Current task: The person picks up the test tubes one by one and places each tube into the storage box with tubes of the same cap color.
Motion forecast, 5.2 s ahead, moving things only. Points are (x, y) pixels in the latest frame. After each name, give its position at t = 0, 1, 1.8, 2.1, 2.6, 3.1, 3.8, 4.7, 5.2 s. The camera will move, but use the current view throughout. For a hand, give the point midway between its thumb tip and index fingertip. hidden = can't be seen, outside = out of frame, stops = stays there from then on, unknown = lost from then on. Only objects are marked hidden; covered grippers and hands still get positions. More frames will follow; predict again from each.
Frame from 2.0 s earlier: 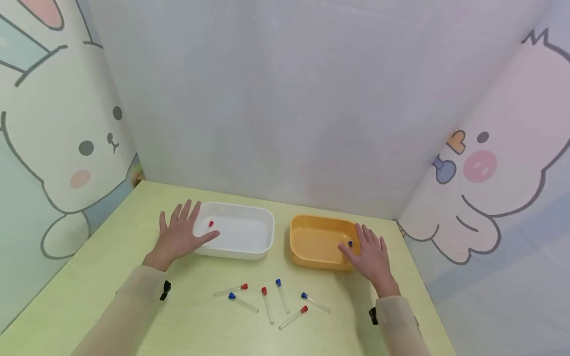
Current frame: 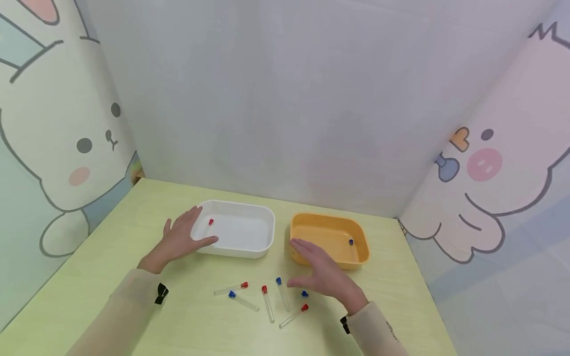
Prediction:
red-capped test tube: (268, 305) (268, 305) (268, 305) (268, 305) (268, 304) (266, 290) (266, 269) (257, 249) (253, 234)
right hand: (289, 266) (272, 294) (265, 307) (265, 310) (264, 309) (263, 294) (263, 271) (254, 254) (249, 238)

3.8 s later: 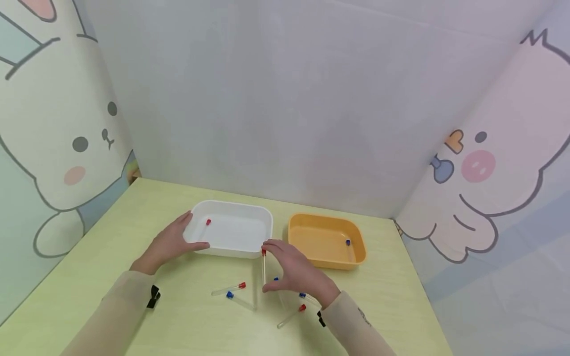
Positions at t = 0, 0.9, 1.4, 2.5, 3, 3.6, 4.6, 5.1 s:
red-capped test tube: (265, 269) (255, 249) (251, 234) (228, 226) (220, 229) (218, 233) stops
right hand: (261, 271) (252, 254) (247, 238) (225, 229) (216, 232) (214, 237) stops

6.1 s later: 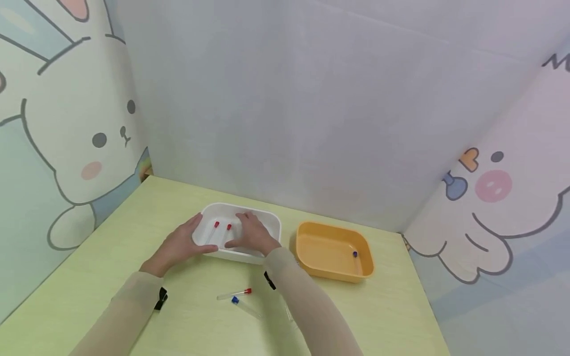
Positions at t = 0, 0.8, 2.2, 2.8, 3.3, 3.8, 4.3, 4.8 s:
red-capped test tube: (234, 295) (234, 295) (234, 295) (234, 295) (234, 295) (234, 293) (235, 284) (237, 275)
right hand: (228, 232) (242, 236) (249, 278) (246, 290) (244, 296) (244, 297) (246, 289) (249, 282)

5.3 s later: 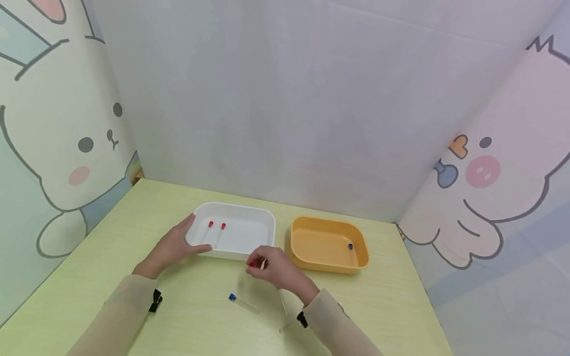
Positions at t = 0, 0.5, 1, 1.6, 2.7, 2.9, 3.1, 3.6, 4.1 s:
red-capped test tube: (240, 274) (248, 269) (252, 253) (248, 237) (238, 232) (237, 232) (236, 234) (235, 238) (234, 239)
right hand: (245, 274) (249, 261) (253, 246) (251, 228) (239, 221) (238, 223) (238, 225) (237, 229) (233, 235)

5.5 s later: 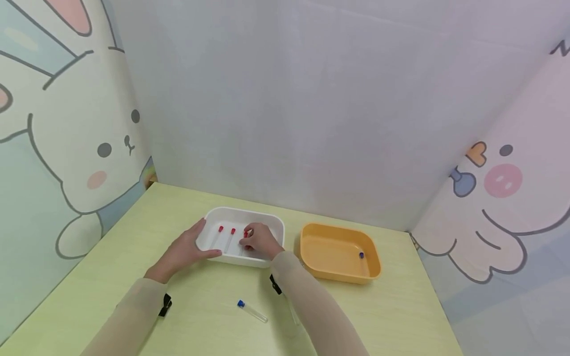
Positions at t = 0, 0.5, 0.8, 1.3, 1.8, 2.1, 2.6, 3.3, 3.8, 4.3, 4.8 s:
right hand: (239, 242) (240, 241) (242, 240) (246, 235) (260, 229) (272, 235) (284, 267) (303, 308) (309, 326) (307, 336) (306, 331)

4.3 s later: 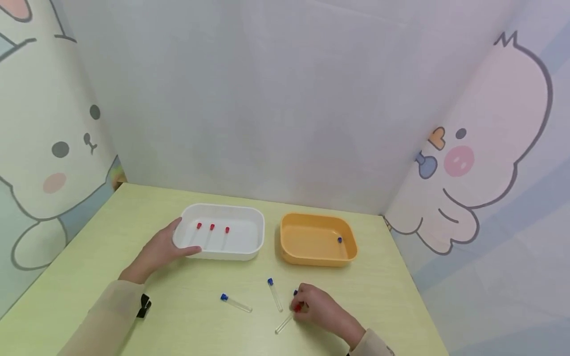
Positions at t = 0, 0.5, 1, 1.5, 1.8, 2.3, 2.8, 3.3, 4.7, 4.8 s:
red-capped test tube: (289, 319) (283, 312) (281, 291) (286, 270) (286, 269) (281, 260) (273, 244) (257, 228) (239, 239) (239, 239)
right hand: (292, 322) (290, 317) (290, 297) (292, 273) (290, 268) (284, 254) (272, 236) (256, 219) (236, 235) (236, 234)

